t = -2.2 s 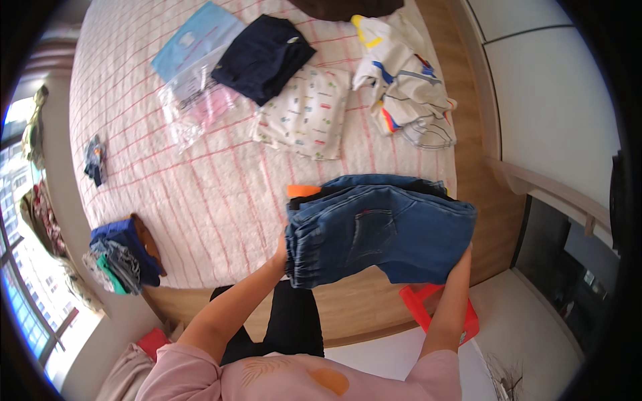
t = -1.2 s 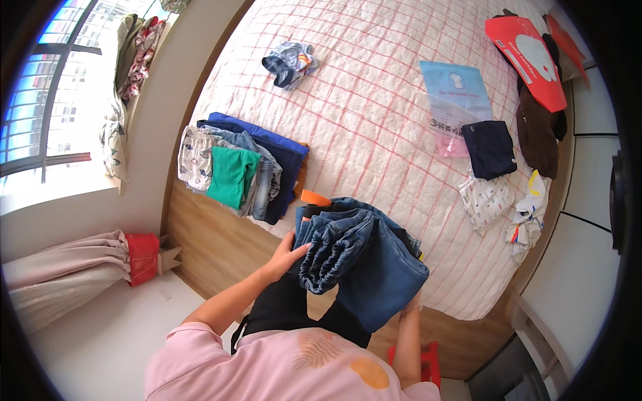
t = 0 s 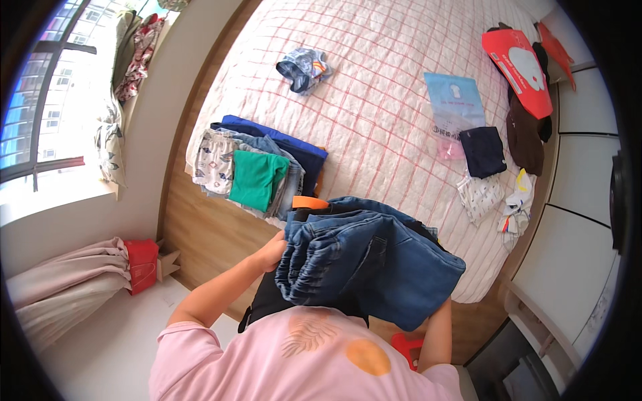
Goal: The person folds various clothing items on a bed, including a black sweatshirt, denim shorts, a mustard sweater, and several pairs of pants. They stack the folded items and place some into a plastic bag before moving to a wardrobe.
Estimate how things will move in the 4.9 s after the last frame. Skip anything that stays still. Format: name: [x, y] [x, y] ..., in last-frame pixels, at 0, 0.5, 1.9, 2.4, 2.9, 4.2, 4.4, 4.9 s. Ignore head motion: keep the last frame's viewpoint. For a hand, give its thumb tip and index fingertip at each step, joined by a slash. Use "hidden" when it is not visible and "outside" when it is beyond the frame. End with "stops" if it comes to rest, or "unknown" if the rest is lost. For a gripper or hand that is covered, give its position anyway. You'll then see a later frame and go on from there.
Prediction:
stack of folded blue jeans: [366, 261] [250, 219] [257, 170] [249, 175] [247, 190] [170, 217] stops
light blue underwear: [304, 69] [304, 69] [304, 69] [304, 69] [304, 69] [253, 197] [242, 222] [224, 215]
left hand: [301, 241]/[310, 229] [184, 188]/[195, 184] [220, 143]/[222, 125] [215, 147]/[219, 131] [210, 157]/[214, 144] [156, 148]/[166, 151] [151, 201]/[149, 188] [133, 199]/[126, 180]
right hand: [433, 250]/[424, 248] [317, 219]/[309, 219] [318, 164]/[336, 163] [283, 169]/[291, 148] [304, 101]/[315, 102] [330, 252]/[305, 249] [293, 306]/[303, 290] [294, 294]/[305, 277]

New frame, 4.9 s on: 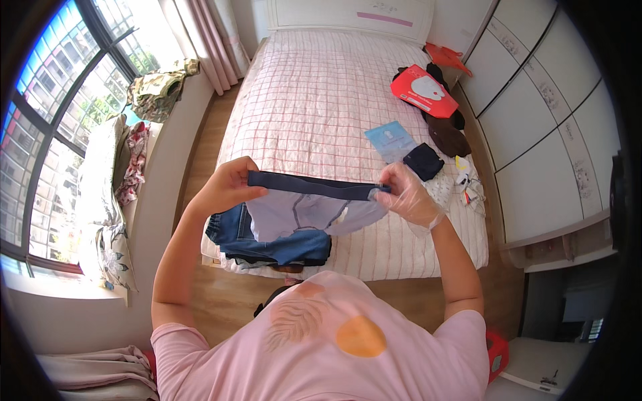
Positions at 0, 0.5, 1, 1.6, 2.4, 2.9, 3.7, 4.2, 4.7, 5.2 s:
light blue underwear: [314, 206] [323, 231] [296, 233] [289, 250] [251, 221] stops
folded white patterned garment: [440, 190] [440, 190] [440, 190] [440, 190] [440, 190] [440, 190] [431, 193] [435, 194] [468, 236] [468, 236]
left hand: [264, 193]/[258, 181] [285, 195]/[284, 192] [279, 245]/[290, 237] [272, 259]/[276, 246] [312, 257]/[316, 247] [377, 287]/[378, 281] [413, 203]/[402, 197] [427, 195]/[422, 193] [439, 214]/[432, 203] [422, 177]/[426, 165]
right hand: [377, 201]/[378, 185] [337, 240]/[334, 235] [312, 244]/[302, 227] [289, 225]/[291, 211] [385, 362]/[379, 364] [424, 339]/[422, 340] [454, 328]/[452, 331] [464, 298]/[462, 301] [465, 284]/[464, 286] [467, 285]/[464, 288]

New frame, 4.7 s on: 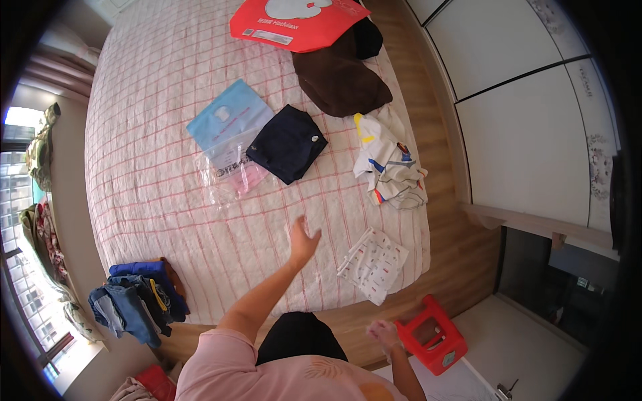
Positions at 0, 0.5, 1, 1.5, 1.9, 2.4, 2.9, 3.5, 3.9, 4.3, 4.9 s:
folded navy shorts: [287, 143] [285, 138] [318, 257] [327, 255] stops
clear plastic bag with black lettering: [231, 170] [231, 170] [231, 170] [229, 151] [245, 151] [254, 234] [259, 258] stops
blue and pink zip bag: [234, 127] [234, 127] [234, 127] [234, 127] [239, 130] [256, 208] [257, 227] [250, 217] stops
white T-shirt with yellow shoulders and cartoon print: [389, 165] [389, 165] [389, 165] [389, 165] [389, 165] [389, 165] [389, 165] [349, 219] [333, 283] [349, 325] [404, 334]
plain white garment: [392, 118] [392, 118] [392, 118] [392, 118] [392, 118] [392, 118] [392, 118] [368, 155] [334, 188] stops
left hand: [322, 231]/[310, 215] [291, 166]/[295, 145] [306, 285]/[312, 262] [254, 158]/[248, 146] [271, 168]/[274, 145] [260, 258]/[272, 248] [267, 287]/[269, 275] [276, 254]/[291, 251] [332, 297]/[337, 281] [314, 322]/[311, 300] [332, 337]/[347, 301]
right hand: [372, 324]/[371, 326] [373, 328]/[370, 329] [367, 319]/[364, 322] [369, 321]/[367, 323] [369, 319]/[367, 321] [366, 292]/[365, 289] [364, 258]/[367, 249] [352, 279]/[351, 272] [378, 327]/[376, 312] [403, 320]/[393, 298] [470, 339]/[477, 311]

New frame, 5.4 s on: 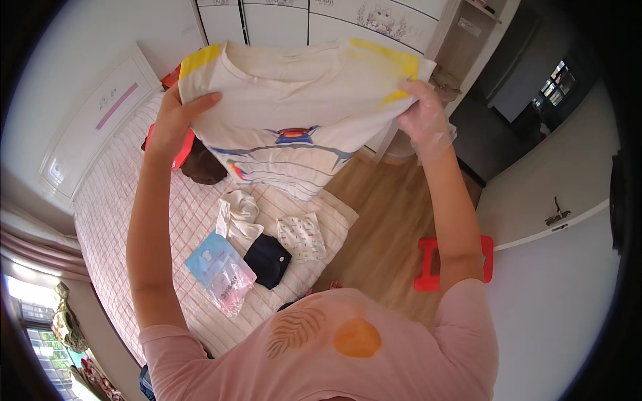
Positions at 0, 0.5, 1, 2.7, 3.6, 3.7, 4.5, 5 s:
white T-shirt with yellow shoulders and cartoon print: [298, 122] [322, 115] [320, 200] [332, 251] [442, 219] [446, 221] [483, 136] [475, 112]
plain white garment: [239, 215] [239, 215] hidden [239, 213] [426, 190] [435, 191] [470, 134] [466, 125]
left hand: [215, 93]/[213, 77] [227, 16]/[235, 24] [261, 196]/[274, 200] [214, 219]/[213, 220] [451, 211]/[452, 214] [457, 208]/[458, 211] [470, 148]/[469, 138] [469, 109]/[469, 106]
right hand: [405, 79]/[390, 65] [434, 76]/[425, 54] [374, 175]/[368, 180] [354, 262]/[351, 257] [446, 227]/[433, 214] [449, 226]/[437, 215] [488, 131]/[485, 126] [477, 123]/[474, 122]

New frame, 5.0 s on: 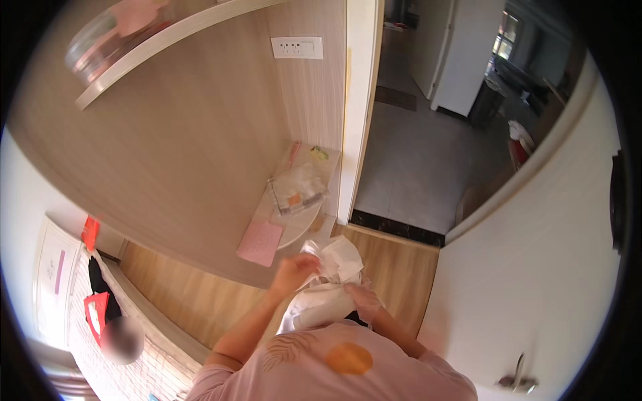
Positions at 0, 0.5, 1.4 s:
white T-shirt with yellow shoulders and cartoon print: [339, 263] [371, 249] [295, 135]
plain white garment: [313, 307] [368, 219] [304, 196]
clear plastic pouch with pale contents: [297, 188] [293, 184] [255, 204]
left hand: [316, 271]/[319, 260] [292, 201]/[297, 191] [250, 235]/[249, 217]
right hand: [343, 287]/[348, 270] [382, 236]/[378, 224] [335, 228]/[329, 222]

